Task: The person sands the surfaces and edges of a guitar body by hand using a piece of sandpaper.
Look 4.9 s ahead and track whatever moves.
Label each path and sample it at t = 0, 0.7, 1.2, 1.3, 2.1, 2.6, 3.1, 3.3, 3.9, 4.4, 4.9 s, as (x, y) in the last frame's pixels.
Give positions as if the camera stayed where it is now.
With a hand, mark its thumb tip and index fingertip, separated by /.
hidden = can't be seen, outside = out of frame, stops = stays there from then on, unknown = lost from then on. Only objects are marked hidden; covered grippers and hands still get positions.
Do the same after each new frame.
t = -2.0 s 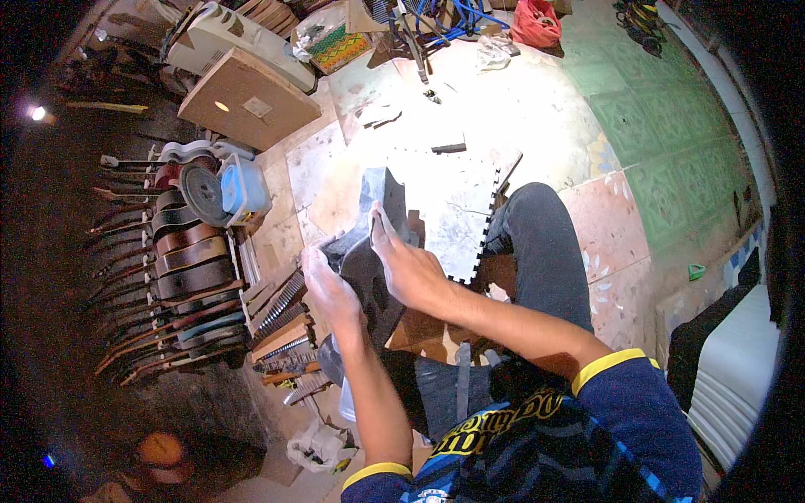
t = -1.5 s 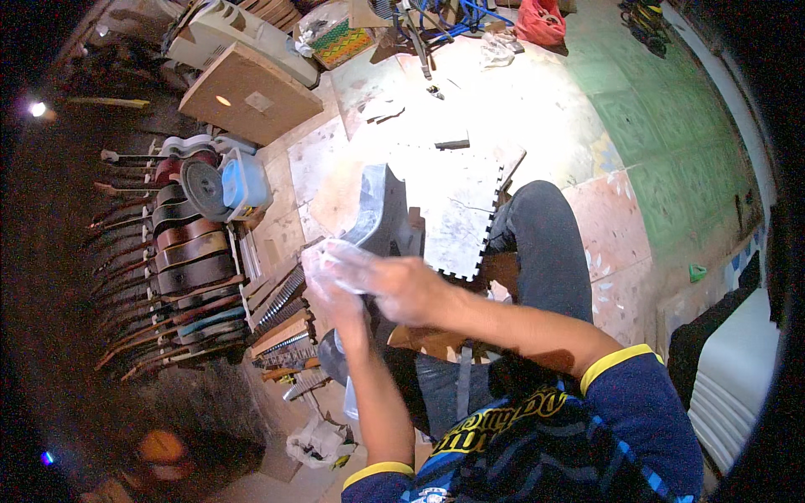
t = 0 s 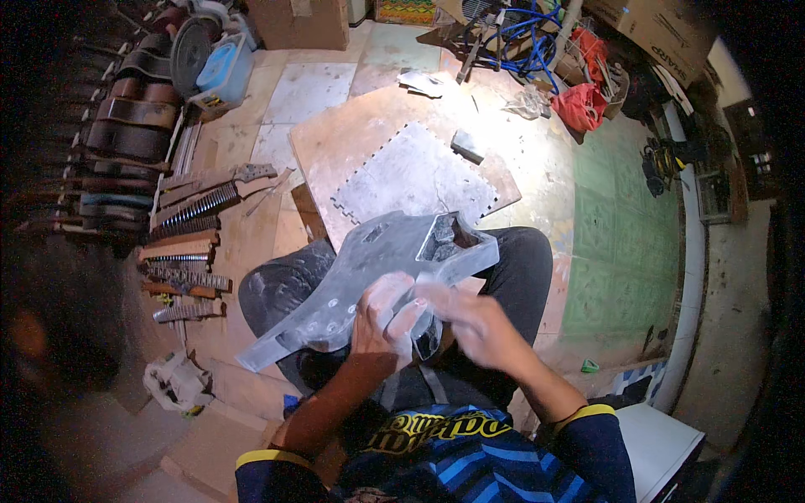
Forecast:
dusty gray guitar body: (369, 267) (356, 285) (356, 282) (358, 283) (356, 262) (353, 257) (353, 255) (354, 254) (371, 256) (404, 259) (402, 248)
folded piece of sandpaper: (428, 287) (428, 331) (428, 328) (431, 292) (419, 314) (409, 317) (406, 278) (397, 284) (425, 246) (391, 296) (379, 278)
left hand: (414, 308)/(416, 299) (417, 314)/(411, 304) (417, 314)/(415, 298) (420, 316)/(419, 302) (410, 289)/(386, 239) (415, 283)/(394, 227) (415, 284)/(401, 231) (417, 281)/(401, 226) (418, 290)/(390, 230) (409, 297)/(376, 233) (396, 286)/(366, 236)
right hand: (461, 322)/(424, 296) (459, 344)/(420, 330) (458, 354)/(415, 337) (465, 322)/(429, 298) (430, 345)/(401, 313) (416, 353)/(388, 312) (419, 337)/(391, 290) (419, 335)/(389, 290) (442, 281)/(423, 235) (418, 324)/(390, 294) (403, 306)/(375, 267)

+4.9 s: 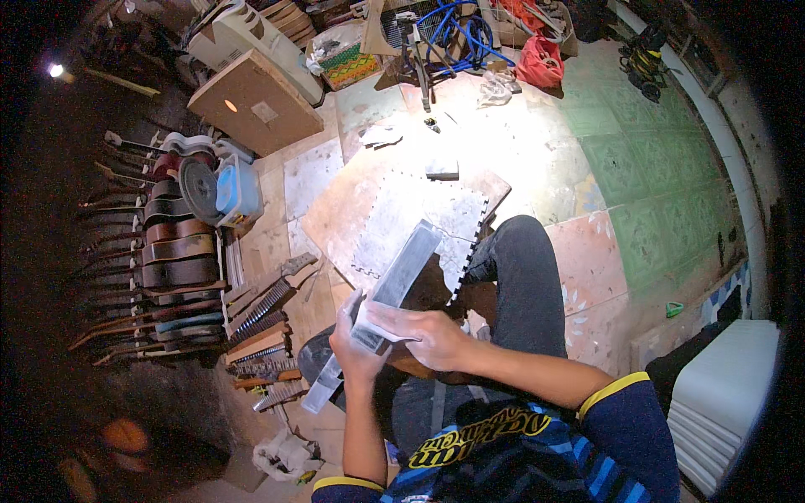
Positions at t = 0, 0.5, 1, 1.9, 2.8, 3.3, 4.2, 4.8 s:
dusty gray guitar body: (390, 289) (360, 284) (359, 245) (355, 251) (352, 253) (358, 262) (357, 263) (363, 261)
folded piece of sandpaper: (377, 319) (473, 182) (465, 210) (459, 218) (457, 221) (455, 224) (451, 227) (448, 229)
left hand: (397, 320)/(357, 292) (360, 299)/(323, 275) (326, 216)/(299, 222) (323, 227)/(308, 231) (332, 228)/(314, 233) (349, 234)/(314, 234) (341, 246)/(305, 248) (348, 249)/(292, 259)
right hand: (410, 334)/(367, 313) (480, 198)/(473, 174) (463, 224)/(466, 218) (464, 229)/(464, 230) (460, 230)/(458, 229) (459, 232)/(456, 231) (454, 234)/(452, 231) (459, 241)/(447, 224)

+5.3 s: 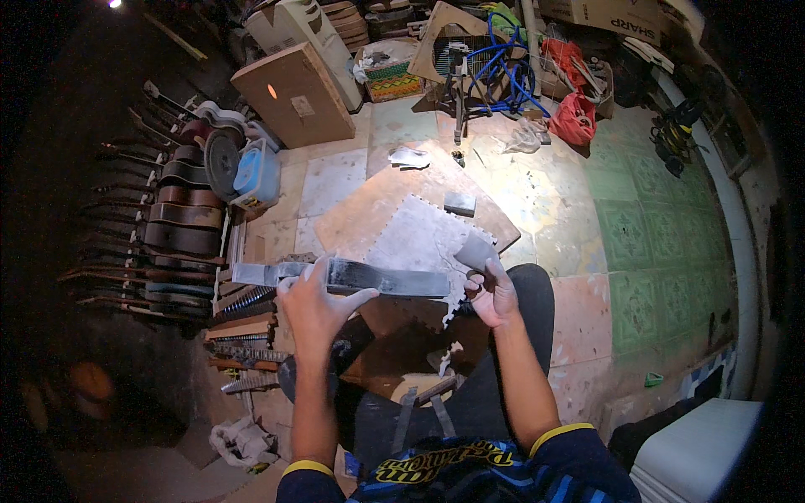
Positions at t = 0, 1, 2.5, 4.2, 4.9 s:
dusty gray guitar body: (367, 279) (380, 320) (377, 315) (381, 323) (384, 322)
folded piece of sandpaper: (475, 253) (432, 316) (382, 333) (387, 348) (397, 354)
left hand: (369, 288)/(325, 261) (404, 342)/(372, 320) (385, 350)/(369, 336) (391, 348)/(364, 324) (395, 355)/(368, 333)
right hand: (489, 263)/(479, 249) (437, 336)/(429, 308) (396, 367)/(374, 332) (408, 365)/(385, 338) (399, 383)/(386, 354)

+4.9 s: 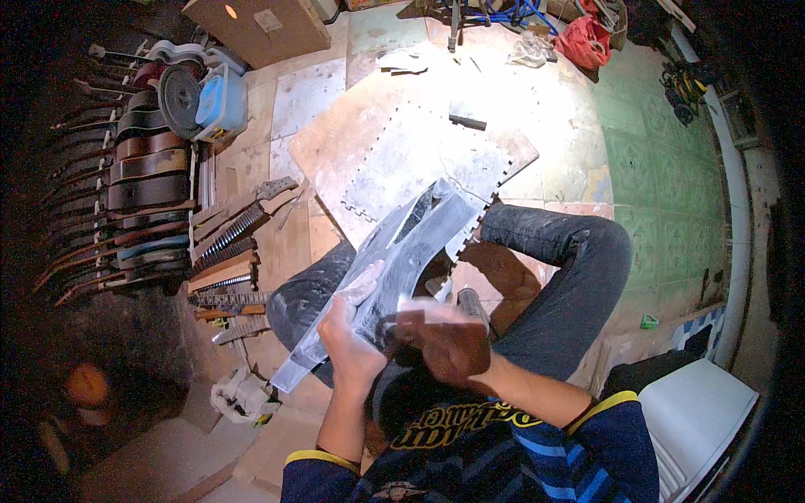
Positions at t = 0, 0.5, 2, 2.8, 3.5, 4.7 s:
dusty gray guitar body: (391, 269) (385, 271) (376, 264) (374, 267) (379, 268) (389, 270)
folded piece of sandpaper: (413, 312) (417, 301) (403, 329) (400, 314) (405, 317) (406, 306)
left hand: (409, 312)/(371, 285) (403, 303)/(368, 282) (405, 302)/(377, 274) (403, 290)/(382, 265) (410, 282)/(386, 257) (404, 292)/(375, 273)
right hand: (417, 347)/(399, 314) (422, 339)/(404, 304) (422, 364)/(393, 332) (422, 354)/(393, 327) (428, 346)/(390, 315) (424, 349)/(401, 315)

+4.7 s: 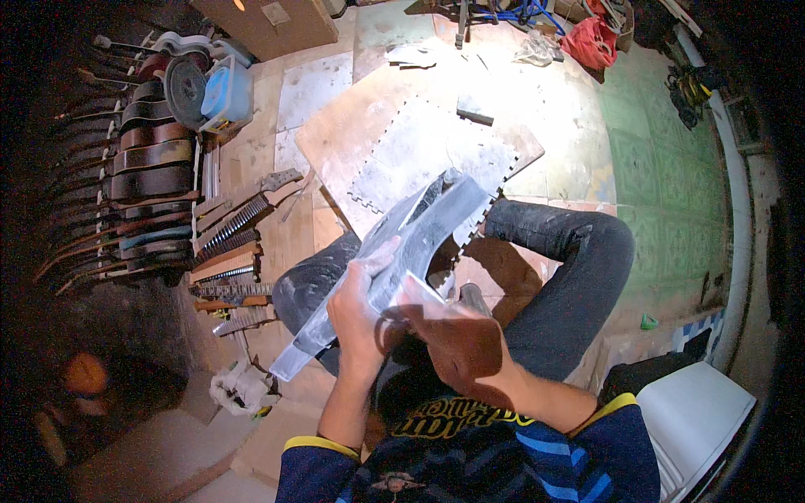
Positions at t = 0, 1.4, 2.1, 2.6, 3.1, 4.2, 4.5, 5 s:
folded piece of sandpaper: (413, 294) (399, 290) (393, 285) (395, 275) (399, 257) (394, 289) (390, 292) (394, 286)
left hand: (411, 280)/(381, 261) (411, 288)/(372, 264) (408, 289)/(374, 261) (402, 285)/(372, 261) (410, 289)/(374, 266) (387, 283)/(373, 272) (395, 286)/(373, 270) (411, 292)/(375, 266)
right hand: (429, 338)/(407, 303) (428, 318)/(393, 283) (425, 306)/(392, 270) (427, 307)/(390, 271) (428, 298)/(391, 264) (428, 317)/(391, 282) (427, 320)/(391, 282) (426, 312)/(396, 284)

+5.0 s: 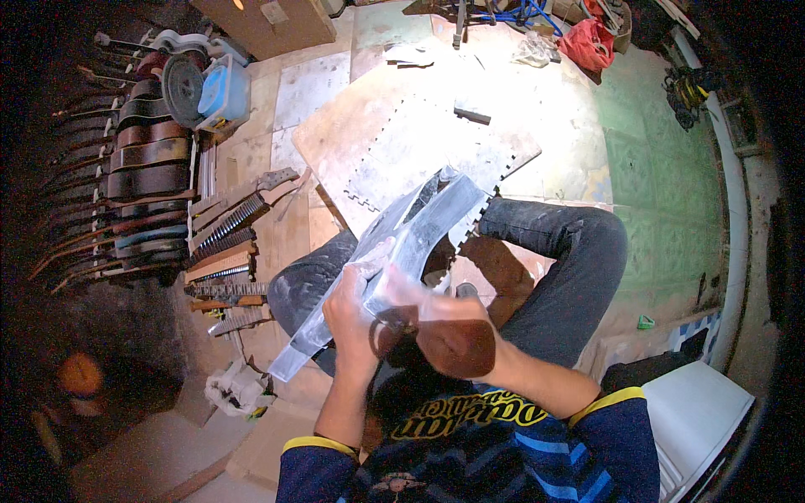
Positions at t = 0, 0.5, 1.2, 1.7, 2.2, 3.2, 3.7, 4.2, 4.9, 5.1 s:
dusty gray guitar body: (394, 250) (402, 247) (402, 250) (397, 255) (392, 257) (392, 255) (402, 243) (403, 247) (387, 228) (377, 229)
folded piece of sandpaper: (395, 284) (388, 282) (386, 294) (407, 300) (415, 309) (398, 277) (390, 264) (380, 273) (366, 238) (357, 244)
left hand: (412, 289)/(376, 264) (407, 288)/(373, 257) (397, 286)/(375, 252) (411, 291)/(381, 262) (410, 296)/(379, 268) (409, 286)/(373, 253) (405, 285)/(374, 261) (402, 285)/(374, 269) (368, 293)/(344, 269) (357, 307)/(328, 292)
right hand: (426, 311)/(398, 281) (414, 311)/(384, 273) (411, 335)/(384, 293) (426, 347)/(400, 295) (422, 352)/(404, 316) (419, 321)/(393, 287) (416, 329)/(396, 319) (416, 344)/(394, 330) (395, 265)/(354, 227) (385, 268)/(345, 230)

